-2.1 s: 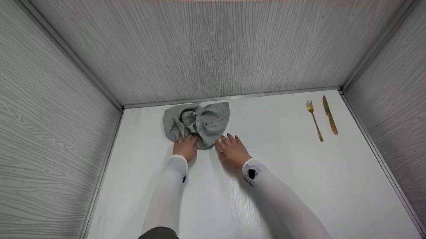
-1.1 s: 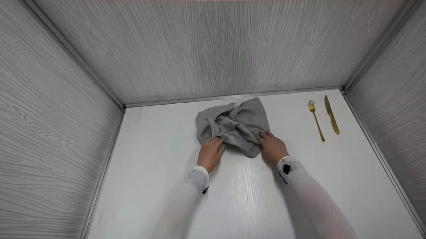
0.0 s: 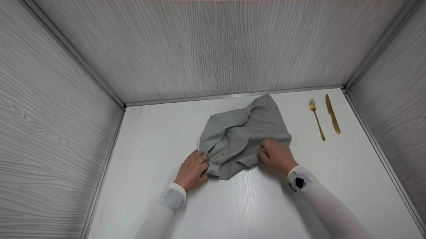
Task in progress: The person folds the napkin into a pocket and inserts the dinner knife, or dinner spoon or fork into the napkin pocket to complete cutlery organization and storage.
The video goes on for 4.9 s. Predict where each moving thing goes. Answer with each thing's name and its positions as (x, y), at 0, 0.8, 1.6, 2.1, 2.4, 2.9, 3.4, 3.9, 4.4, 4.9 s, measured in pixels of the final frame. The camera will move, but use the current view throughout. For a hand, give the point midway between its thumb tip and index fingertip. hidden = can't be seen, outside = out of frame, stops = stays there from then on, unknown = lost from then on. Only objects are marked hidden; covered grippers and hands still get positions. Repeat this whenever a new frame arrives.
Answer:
gray cloth napkin: (244, 136) (238, 145) (238, 151) (239, 157) (240, 159) (240, 159) (239, 153) stops
left hand: (201, 169) (194, 164) (183, 155) (195, 160) (214, 141) (212, 130) (185, 114) (192, 123) (197, 141) (196, 145)
right hand: (258, 147) (262, 150) (281, 177) (283, 185) (281, 186) (282, 181) (275, 144) stops

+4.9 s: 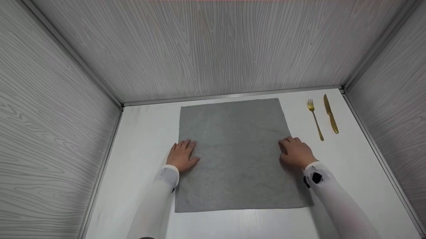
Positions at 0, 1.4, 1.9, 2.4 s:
left hand: (195, 146) (194, 147) (186, 131) (186, 127)
right hand: (277, 143) (277, 139) (278, 123) (278, 121)

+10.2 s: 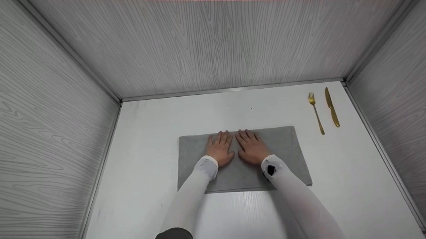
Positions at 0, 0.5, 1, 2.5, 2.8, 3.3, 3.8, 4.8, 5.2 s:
left hand: (229, 140) (206, 140) (190, 144) (194, 175) (195, 173) (239, 177) (297, 181) (299, 179) (301, 170)
right hand: (236, 139) (256, 136) (279, 137) (292, 164) (292, 159) (294, 132) (291, 122) stops

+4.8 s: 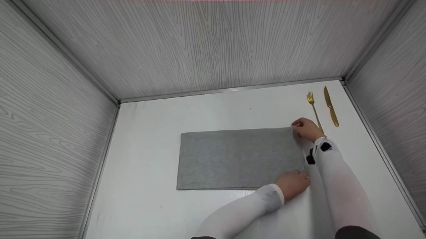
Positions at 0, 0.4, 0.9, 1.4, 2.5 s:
left hand: (299, 179) (301, 170) (293, 169) (300, 174) (282, 172)
right hand: (290, 124) (291, 124) (291, 123) (296, 123) (280, 107)

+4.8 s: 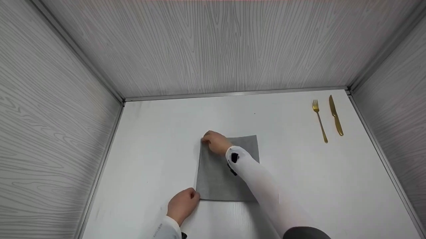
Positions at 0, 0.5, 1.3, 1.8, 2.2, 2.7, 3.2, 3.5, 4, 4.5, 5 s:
left hand: (195, 194) (195, 194) (206, 143) (206, 143) (206, 143) (206, 144) (212, 146) (212, 146) (211, 147) (215, 173) (214, 173)
right hand: (202, 137) (201, 140) (212, 142) (240, 132) (246, 133) (248, 133) (240, 144) (246, 143) (250, 163) (251, 168) (253, 177)

